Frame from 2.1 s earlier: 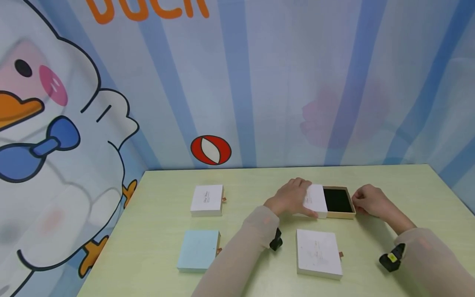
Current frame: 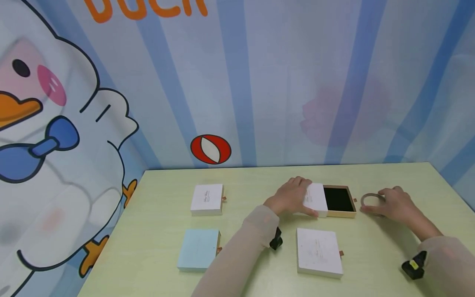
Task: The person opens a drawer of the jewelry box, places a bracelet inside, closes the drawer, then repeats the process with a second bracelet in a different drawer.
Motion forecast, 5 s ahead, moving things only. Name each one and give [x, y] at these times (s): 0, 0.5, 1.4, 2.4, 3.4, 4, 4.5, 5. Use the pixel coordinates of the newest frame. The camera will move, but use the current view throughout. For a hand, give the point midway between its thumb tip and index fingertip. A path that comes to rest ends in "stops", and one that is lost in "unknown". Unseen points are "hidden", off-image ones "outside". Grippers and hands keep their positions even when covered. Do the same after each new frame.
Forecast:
pale translucent bangle bracelet: [373, 204] [374, 204] [374, 198] [363, 193] [345, 196] [339, 197] [337, 196] [335, 196]
right hand: [361, 198] [361, 198] [361, 192] [348, 190] [332, 192] [327, 193] [324, 194] [322, 194]

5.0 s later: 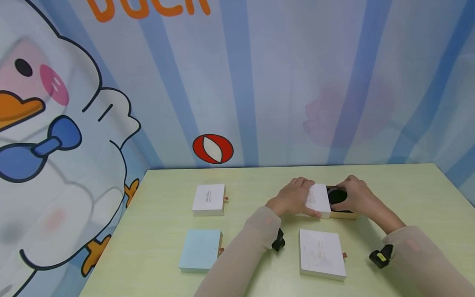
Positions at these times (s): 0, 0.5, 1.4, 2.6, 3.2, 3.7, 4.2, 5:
right hand: [325, 195] [325, 196] [334, 188] [349, 194] [348, 198] [347, 199] stops

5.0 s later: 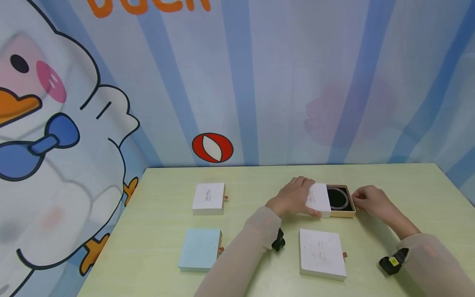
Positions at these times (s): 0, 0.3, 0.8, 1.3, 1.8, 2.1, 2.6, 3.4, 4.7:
right hand: [343, 197] [342, 197] [340, 197] [339, 197] [337, 197] [336, 196] [333, 196] [329, 196] unknown

